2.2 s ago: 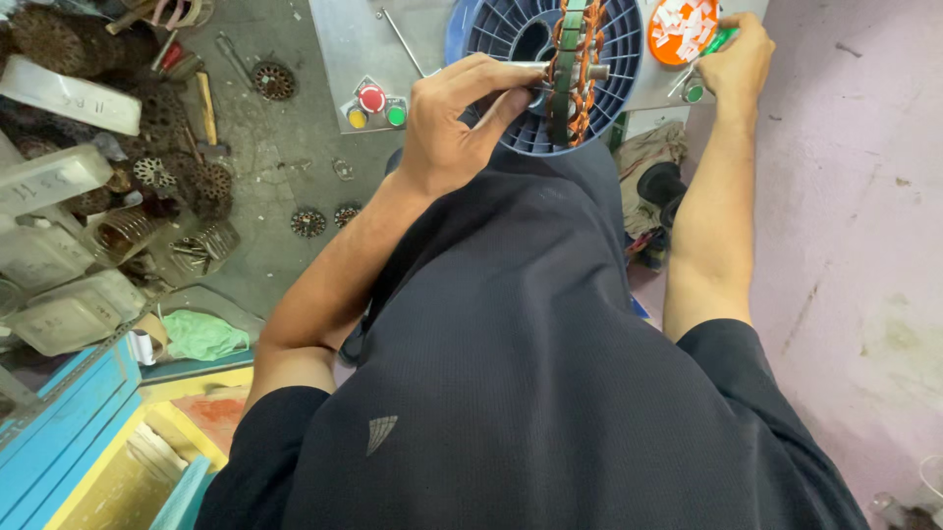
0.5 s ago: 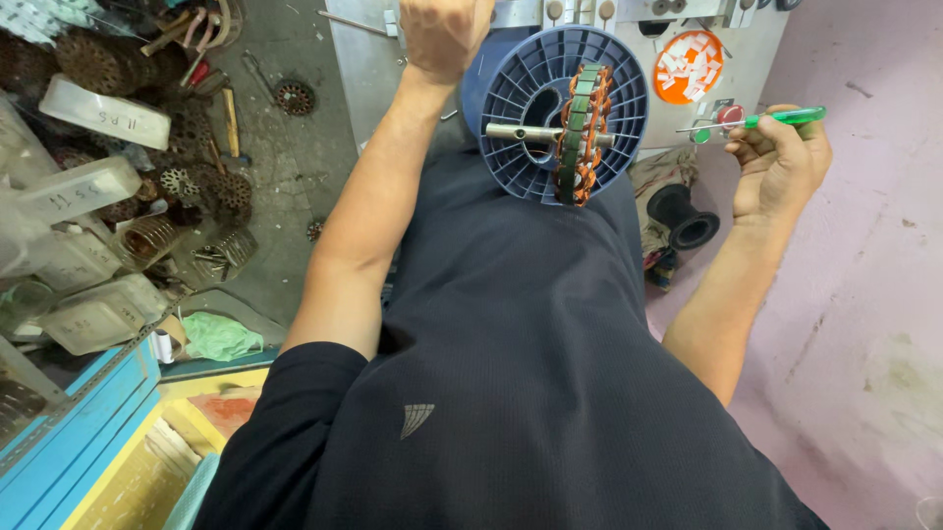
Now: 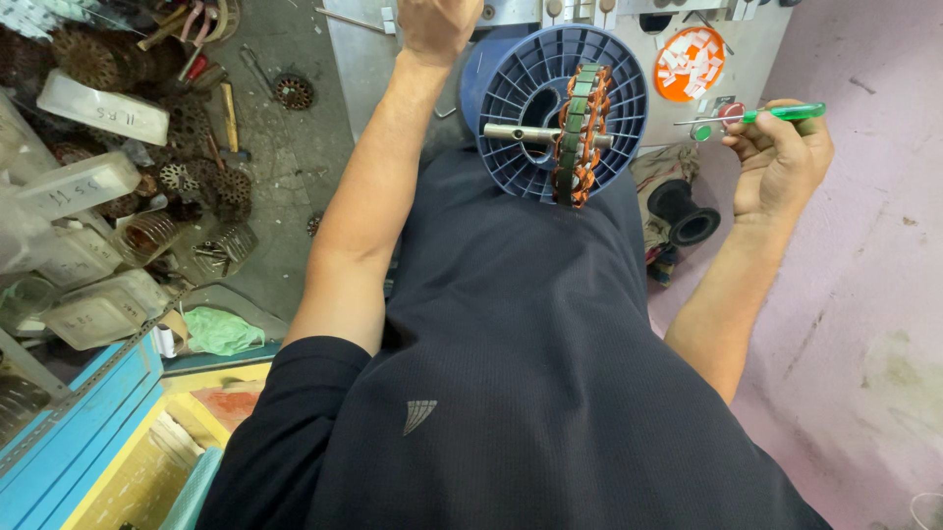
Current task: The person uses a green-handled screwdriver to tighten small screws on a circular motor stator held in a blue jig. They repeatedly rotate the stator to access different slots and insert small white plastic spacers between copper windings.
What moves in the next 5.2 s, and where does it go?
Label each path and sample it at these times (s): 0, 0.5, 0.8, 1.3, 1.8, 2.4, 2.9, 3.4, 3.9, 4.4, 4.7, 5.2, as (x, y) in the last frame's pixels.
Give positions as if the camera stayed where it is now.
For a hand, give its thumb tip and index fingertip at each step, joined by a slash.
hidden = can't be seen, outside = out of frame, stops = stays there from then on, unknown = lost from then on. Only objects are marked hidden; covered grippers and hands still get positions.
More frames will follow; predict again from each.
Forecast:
green-handled screwdriver: (757, 116) (785, 138) (690, 205) (600, 217) (653, 183) (638, 128) (803, 144) (728, 93) (703, 91) (735, 184) (678, 231) (611, 254)
motor stator with copper windings: (582, 135) (582, 135) (583, 131) (592, 131) (577, 129) (575, 138) (568, 130) (587, 99) (582, 92) (582, 116) stops
small white plastic spacer: hidden hidden hidden hidden hidden hidden hidden hidden hidden (678, 162) (619, 200) (568, 231)
right hand: (768, 117)/(778, 108) (783, 139)/(831, 122) (646, 181)/(823, 195) (577, 183)/(618, 241) (589, 151)/(655, 160) (590, 156)/(631, 149) (732, 107)/(733, 114) (708, 88)/(719, 76) (690, 96)/(700, 83) (685, 153)/(707, 151) (620, 190)/(644, 187) (575, 217)/(587, 218)

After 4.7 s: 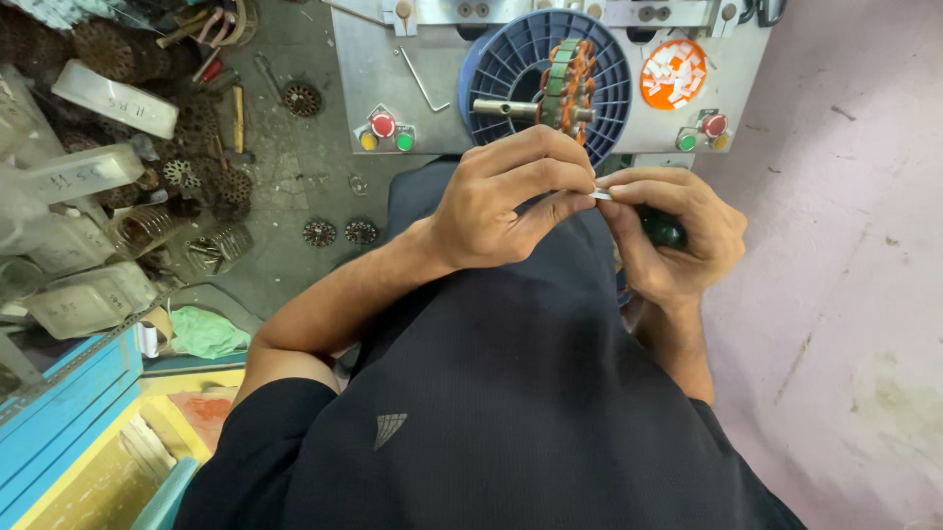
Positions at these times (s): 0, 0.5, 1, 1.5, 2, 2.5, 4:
green-handled screwdriver: (660, 228) (595, 253) (608, 256) (588, 234) (569, 220) (562, 200) (596, 154)
motor stator with copper windings: (567, 97) (567, 97) (567, 97) (539, 145) (539, 148) (537, 150) (526, 150)
small white plastic spacer: (601, 194) (552, 227) (551, 210) (552, 172) (540, 164) (528, 165) (536, 153)
left hand: (594, 201)/(588, 187) (544, 221)/(545, 216) (540, 212)/(536, 199) (523, 169)/(539, 110) (523, 171)/(538, 134) (524, 162)/(538, 133) (512, 179)/(527, 124)
right hand: (603, 187)/(626, 183) (559, 215)/(570, 215) (555, 209)/(570, 201) (558, 176)/(564, 176) (547, 176)/(547, 180) (546, 183)/(536, 170) (536, 154)/(542, 147)

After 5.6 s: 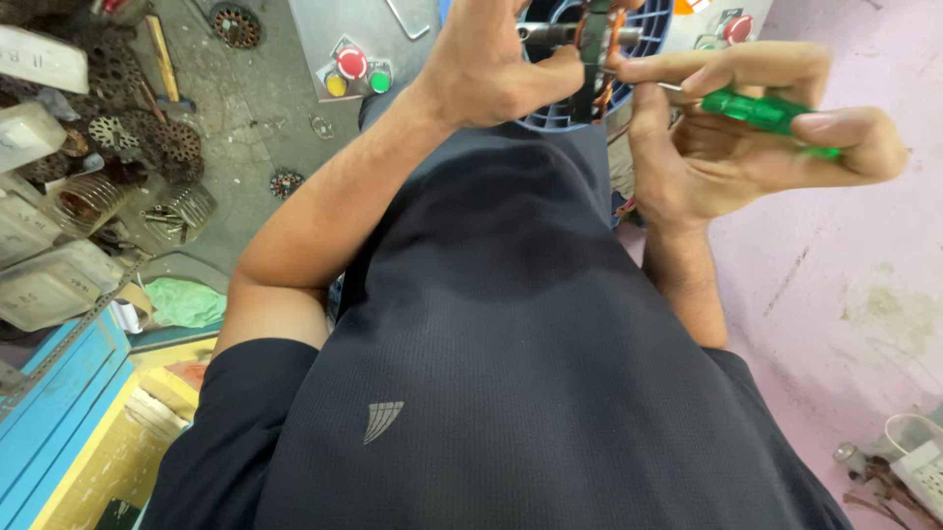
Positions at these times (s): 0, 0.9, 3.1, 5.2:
green-handled screwdriver: (732, 105) outside (731, 120) hidden
motor stator with copper windings: (595, 50) (649, 19) hidden (622, 54)
left hand: (581, 47)/(607, 0) (574, 74)/(627, 9) unknown
right hand: (652, 62)/(803, 107) outside (667, 86)/(861, 133) unknown

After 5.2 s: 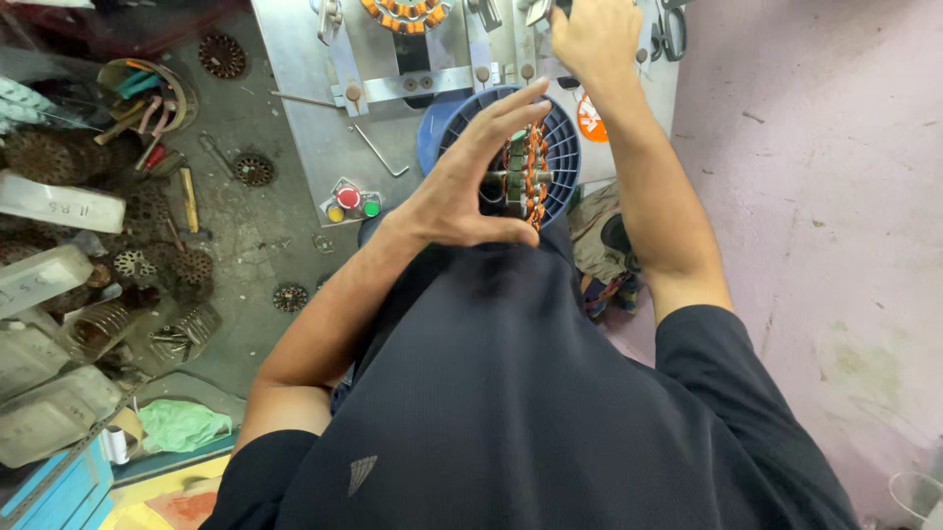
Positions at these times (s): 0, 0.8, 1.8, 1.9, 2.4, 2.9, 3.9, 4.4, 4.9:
green-handled screwdriver: hidden (625, 265) (581, 241) (588, 225) (606, 204) (641, 210) (641, 123) (612, 109) (614, 159)
left hand: (536, 233)/(537, 109) (520, 213)/(532, 138) (520, 207)/(538, 176) (516, 206)/(533, 177) (513, 204)/(532, 181) (520, 191)/(539, 165) (524, 157)/(549, 112) (526, 158)/(547, 118) (508, 177)/(513, 149)

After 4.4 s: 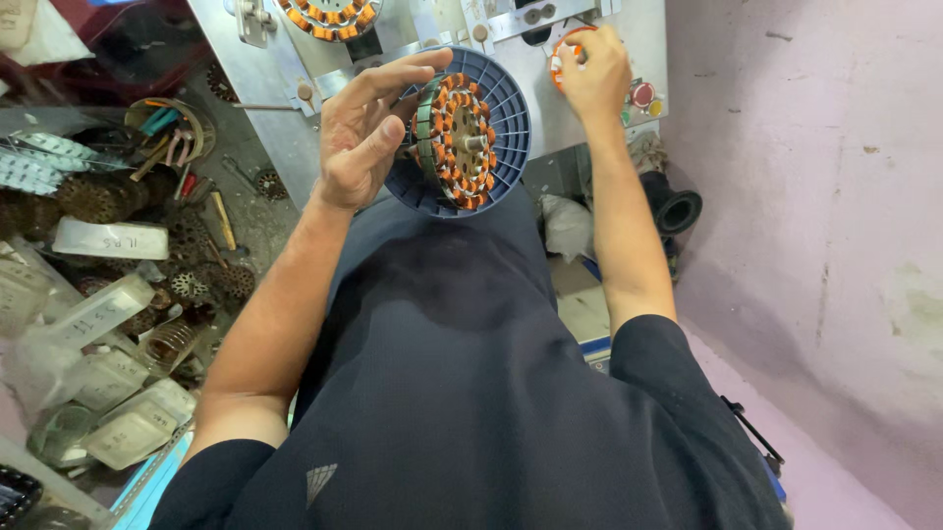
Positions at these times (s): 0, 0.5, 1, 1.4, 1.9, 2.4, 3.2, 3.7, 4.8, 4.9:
green-handled screwdriver: (579, 54) (555, 108) (503, 223) (487, 228) (486, 218) (497, 242) (492, 231) (457, 236) (475, 148) (466, 141)
motor stator with copper windings: (455, 141) (454, 139) (454, 139) (454, 139) (454, 139) (454, 139) (449, 158) (448, 165) (481, 156) (486, 153)
small white plastic spacer: hidden hidden (427, 194) (420, 195) (433, 205) (433, 208) (443, 188) (422, 179) stops
left hand: (398, 123)/(425, 77) (389, 146)/(387, 116) (421, 213)/(405, 188) (412, 205)/(399, 199) (427, 211)/(418, 203) (426, 217)/(411, 204) (424, 192)/(425, 152) (418, 186)/(416, 155) (430, 184)/(412, 170) (433, 181)/(406, 176)
right hand: (566, 50)/(573, 43) (552, 52)/(561, 47) (448, 178)/(450, 174) (434, 190)/(433, 188) (448, 195)/(453, 189) (442, 204)/(448, 193) (453, 193)/(452, 190) (436, 181)/(419, 181) (432, 164)/(433, 149) (425, 161)/(428, 149)

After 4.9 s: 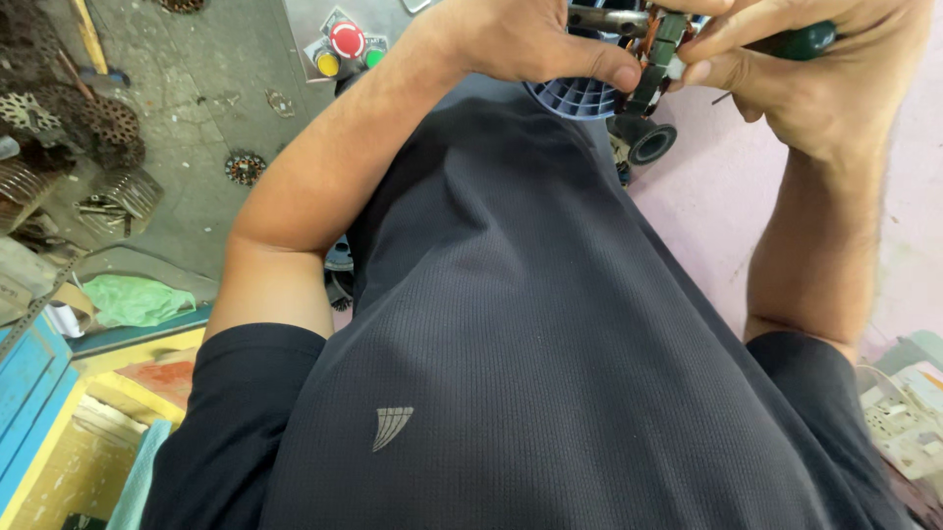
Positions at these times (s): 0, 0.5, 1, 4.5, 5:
green-handled screwdriver: (793, 44) (785, 76) (762, 69) (826, 107) (804, 113)
left hand: (615, 75)/(560, 57) (620, 90)/(643, 34) unknown
right hand: (691, 53)/(703, 38) (685, 65)/(703, 54) (716, 77)/(759, 46) (734, 65)/outside (737, 81)/(907, 116)

